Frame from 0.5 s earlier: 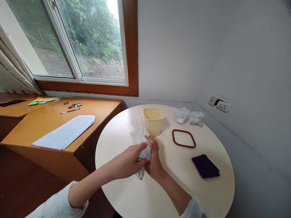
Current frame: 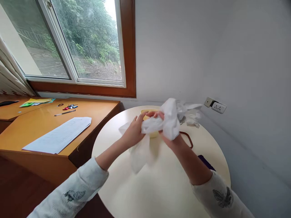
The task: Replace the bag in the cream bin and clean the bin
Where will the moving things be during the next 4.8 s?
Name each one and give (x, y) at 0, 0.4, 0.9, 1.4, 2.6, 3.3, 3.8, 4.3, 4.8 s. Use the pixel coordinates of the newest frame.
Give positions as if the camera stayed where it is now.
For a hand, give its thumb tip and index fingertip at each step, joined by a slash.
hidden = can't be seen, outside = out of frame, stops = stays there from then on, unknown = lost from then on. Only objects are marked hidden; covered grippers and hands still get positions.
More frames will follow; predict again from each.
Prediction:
large translucent white plastic bag: (159, 124) (177, 99) (178, 104) (169, 100) (147, 106) (147, 107) (149, 114) (149, 120) (147, 127)
left hand: (147, 130)/(150, 116) (144, 100)/(149, 95) (151, 113)/(155, 112) (153, 115)/(152, 111) (148, 102)/(146, 103) (139, 101)/(139, 102) (139, 106)/(136, 112) (139, 103)/(137, 108) (136, 123)/(133, 122)
right hand: (163, 110)/(159, 115) (183, 92)/(177, 92) (178, 99)/(177, 99) (168, 97)/(168, 95) (154, 112)/(149, 100) (162, 103)/(163, 105) (169, 101)/(168, 103) (163, 109)/(164, 111) (163, 122)/(163, 123)

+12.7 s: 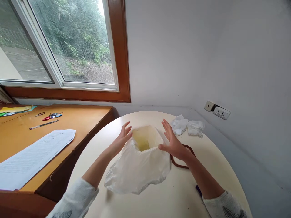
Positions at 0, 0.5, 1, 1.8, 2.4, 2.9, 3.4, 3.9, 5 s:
large translucent white plastic bag: (140, 161) (144, 163) (145, 157) (144, 158) stops
brown square bin rim: (183, 156) (183, 156) (183, 156) (184, 157) (178, 150) (171, 116) (149, 124) (146, 131) (147, 134)
left hand: (132, 130)/(130, 122) (144, 166)/(128, 139) (143, 162)/(132, 143) (139, 159)/(131, 146) (130, 153)/(127, 145) (125, 120)/(122, 121) (130, 117)/(132, 115) (138, 125)/(139, 120) (138, 133)/(141, 125)

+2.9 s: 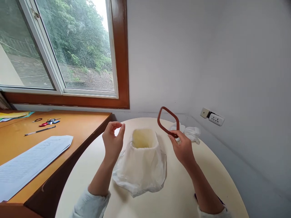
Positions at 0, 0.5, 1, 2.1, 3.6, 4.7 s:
brown square bin rim: (168, 122) (147, 129) (145, 137) (145, 139) stops
left hand: (125, 125)/(122, 126) (130, 122)/(131, 120) (137, 130)/(138, 126) (137, 138)/(139, 130) (140, 142)/(141, 132) (141, 143)/(142, 134)
right hand: (171, 135)/(169, 134) (153, 139)/(149, 140) (151, 144)/(149, 147) (155, 139)/(152, 129) (156, 135)/(154, 128) (157, 134)/(153, 128)

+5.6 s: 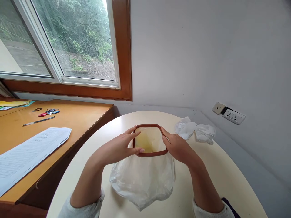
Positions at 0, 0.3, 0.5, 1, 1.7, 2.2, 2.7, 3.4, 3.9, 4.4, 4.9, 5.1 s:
cream plastic bin: (149, 152) (149, 152) (149, 152) (149, 152) (149, 152) (149, 152) (149, 152) (178, 151) (196, 151) (216, 159) (220, 160) (220, 160)
large translucent white plastic bag: (144, 170) (144, 170) (144, 170) (144, 170) (144, 170) (144, 170) (144, 170) (171, 164) (189, 160) (210, 165) (216, 167) (216, 167)
brown square bin rim: (150, 140) (150, 140) (150, 140) (150, 140) (150, 140) (149, 140) (150, 141) (182, 138) (203, 136) (227, 144) (230, 144) (230, 144)
left hand: (144, 148)/(145, 134) (144, 148)/(145, 134) (144, 149)/(145, 136) (144, 150)/(144, 138) (143, 151)/(144, 136) (142, 151)/(143, 137) (143, 151)/(145, 137) (128, 129)/(128, 124) (129, 134)/(128, 131) (130, 139)/(130, 133) (124, 134)/(126, 135) (121, 134)/(124, 136)
right hand: (165, 136)/(161, 127) (165, 136)/(161, 128) (166, 136)/(161, 128) (165, 136)/(160, 130) (164, 135)/(159, 126) (157, 130)/(155, 124) (158, 132)/(156, 124) unknown

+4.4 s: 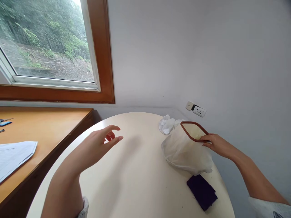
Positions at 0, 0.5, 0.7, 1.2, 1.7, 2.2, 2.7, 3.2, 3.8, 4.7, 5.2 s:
left hand: (121, 137)/(120, 133) (115, 134)/(116, 135) (112, 134)/(114, 136) (113, 134)/(115, 136) (129, 153)/(129, 142) unknown
right hand: (203, 142)/(199, 144) (188, 142)/(184, 143) (159, 159)/(153, 157) (145, 169)/(140, 158) unknown

